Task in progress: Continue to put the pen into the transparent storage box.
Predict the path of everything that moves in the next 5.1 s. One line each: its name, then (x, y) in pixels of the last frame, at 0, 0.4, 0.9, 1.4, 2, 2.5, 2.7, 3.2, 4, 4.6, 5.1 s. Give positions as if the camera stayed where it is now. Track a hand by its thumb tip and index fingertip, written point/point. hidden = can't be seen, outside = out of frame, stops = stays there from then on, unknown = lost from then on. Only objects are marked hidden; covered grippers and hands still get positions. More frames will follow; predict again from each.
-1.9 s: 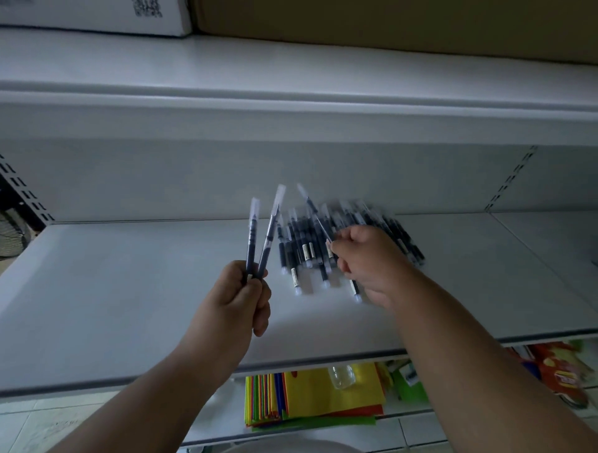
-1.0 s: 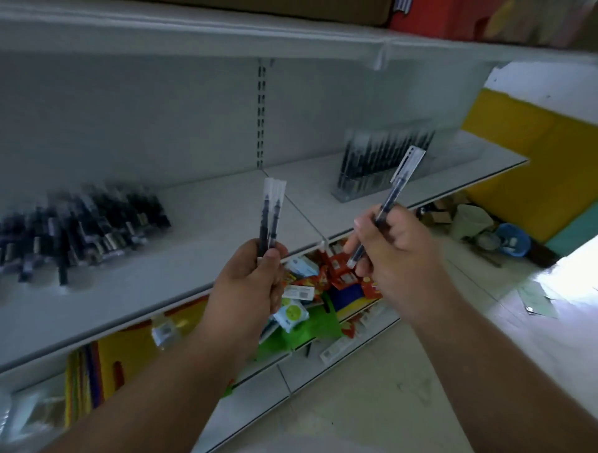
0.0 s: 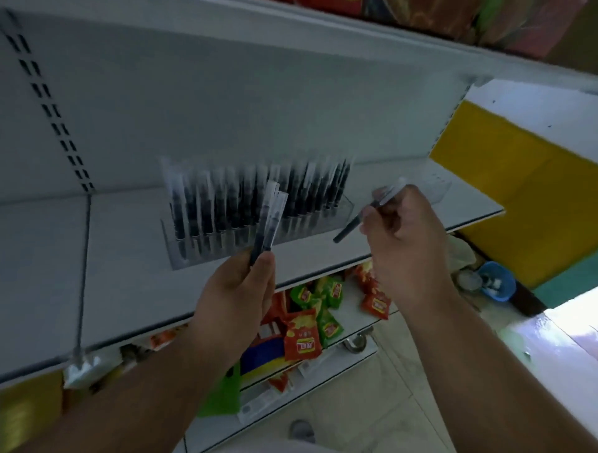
black pen with clear cap: (368, 212) (350, 184) (366, 173) hidden hidden hidden hidden hidden hidden hidden hidden
black pen with clear cap: (271, 232) (297, 233) (343, 218) (360, 177) (341, 191) hidden hidden hidden hidden hidden hidden
black pen with clear cap: (263, 225) (289, 230) (331, 218) (317, 226) (325, 220) (384, 184) (392, 166) (368, 176) (368, 191) hidden hidden
left hand: (266, 253)/(256, 283) (297, 255)/(312, 275) (336, 245)/(351, 258) (322, 254)/(344, 261) (331, 245)/(346, 253) (365, 225)/(362, 232) (355, 225)/(335, 211) (334, 236)/(323, 211) (331, 240)/(320, 214) (132, 405)/(100, 378) unknown
right hand: (368, 205)/(370, 202) (339, 178)/(354, 185) (342, 208)/(348, 219) (367, 149)/(367, 158) (344, 184)/(347, 189) (386, 158)/(395, 169) (395, 146)/(400, 150) (364, 144)/(373, 151) (361, 196)/(369, 191) (135, 317)/(130, 262) unknown

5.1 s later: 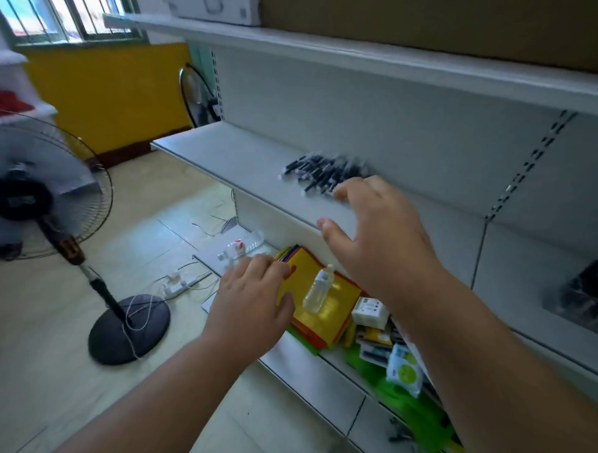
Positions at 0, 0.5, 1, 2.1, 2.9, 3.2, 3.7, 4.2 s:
black pen with clear cap: hidden hidden hidden hidden (329, 161) (380, 174) outside outside
black pen with clear cap: hidden hidden hidden hidden (291, 149) (333, 177) outside outside
black pen with clear cap: hidden hidden hidden (287, 143) (282, 143) (330, 171) (592, 335) outside
left hand: (287, 293)/(284, 275) (280, 207)/(275, 200) (282, 173)/(283, 170) (278, 153)/(272, 159) (274, 163)/(277, 165) (315, 190)/(321, 195) (558, 364)/(527, 380) outside
right hand: (321, 215)/(333, 194) (301, 156)/(312, 145) (294, 144)/(307, 137) (304, 149)/(317, 143) (317, 174)/(319, 173) (362, 178)/(359, 187) outside outside

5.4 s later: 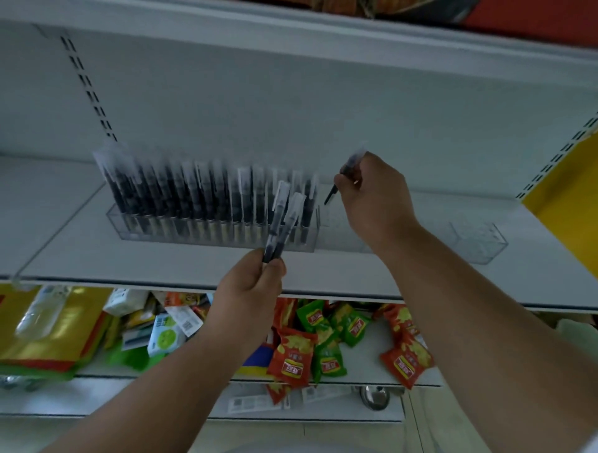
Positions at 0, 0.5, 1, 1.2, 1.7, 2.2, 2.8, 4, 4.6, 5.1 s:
black pen with clear cap: (343, 177) (339, 173) (331, 196) stops
black pen with clear cap: (286, 230) (288, 223) (292, 225) (291, 228) (336, 221) (354, 188) (346, 200) stops
black pen with clear cap: (276, 221) (277, 217) (281, 218) (280, 221) (309, 218) (298, 217) (309, 219) (356, 202) stops
left hand: (271, 260)/(278, 277) (277, 258)/(285, 275) (278, 259)/(283, 276) (276, 259)/(284, 276) (302, 253)/(317, 261) (295, 254)/(301, 269) (305, 252)/(312, 269) (337, 262)/(332, 231) (335, 267)/(334, 228) (266, 331)/(252, 302)
right hand: (339, 172)/(343, 173) (335, 165)/(349, 173) (327, 196)/(340, 204) (325, 198)/(340, 197) (353, 198)/(353, 214) (365, 161)/(363, 168) (352, 185)/(358, 199) (355, 188)/(362, 193) (358, 201)/(368, 190) (278, 268)/(280, 234)

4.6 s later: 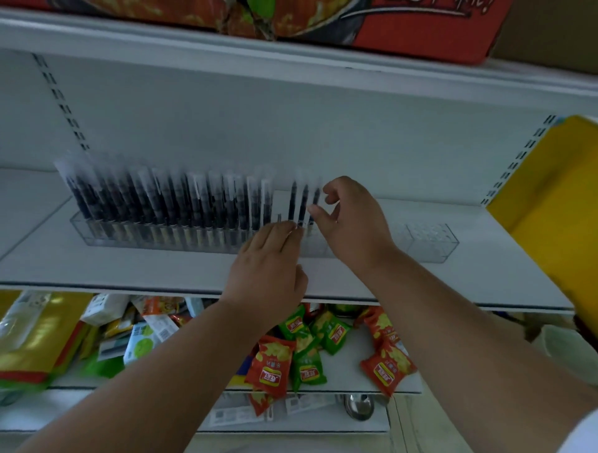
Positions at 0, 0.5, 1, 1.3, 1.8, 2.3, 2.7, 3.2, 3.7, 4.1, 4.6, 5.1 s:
left hand: (294, 270)/(293, 233) (216, 331)/(207, 303) outside outside outside outside outside outside outside outside outside outside
right hand: (313, 205)/(324, 195) (217, 266)/(222, 235) outside outside outside outside outside outside outside outside outside outside

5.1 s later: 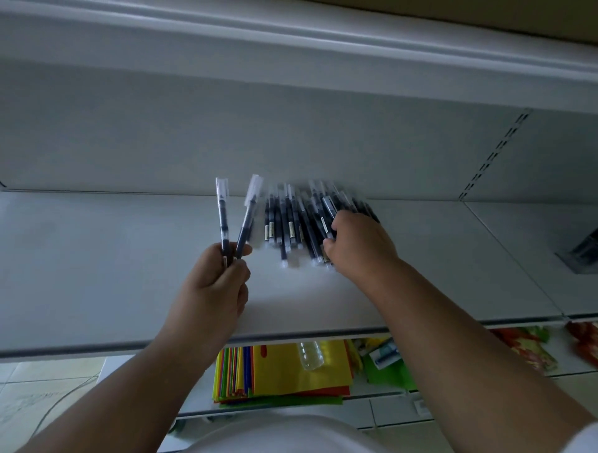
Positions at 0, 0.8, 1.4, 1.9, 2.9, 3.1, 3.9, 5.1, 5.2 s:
black pen with clear cap: (332, 211) (324, 211) (584, 256) outside outside outside outside stops
black pen with clear cap: (248, 220) (271, 225) (429, 250) outside outside outside outside outside outside
black pen with clear cap: (224, 224) (257, 223) (432, 245) outside outside outside outside outside outside
left hand: (238, 265)/(252, 254) (265, 258)/(274, 266) (428, 290)/(448, 280) outside outside outside outside outside outside
right hand: (330, 234)/(337, 231) (343, 231)/(355, 232) (572, 298)/(560, 280) outside outside outside outside outside outside

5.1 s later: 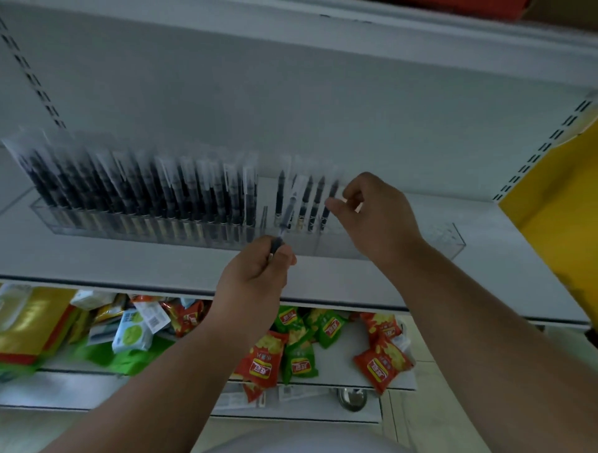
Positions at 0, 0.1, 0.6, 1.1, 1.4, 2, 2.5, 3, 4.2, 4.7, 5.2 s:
black pen with clear cap: (288, 217) (301, 217) (376, 185) (343, 202) (340, 205) (338, 210) (338, 210) hidden hidden hidden hidden
left hand: (281, 246)/(292, 266) (294, 247)/(304, 264) (325, 248)/(323, 225) (317, 253)/(323, 231) (314, 259)/(321, 232) (271, 301)/(269, 269) outside outside outside outside outside
right hand: (329, 196)/(345, 201) (331, 190)/(341, 209) (388, 162)/(386, 175) (341, 183)/(351, 195) (338, 186)/(354, 198) (318, 246)/(334, 227) outside/(106, 391) unknown

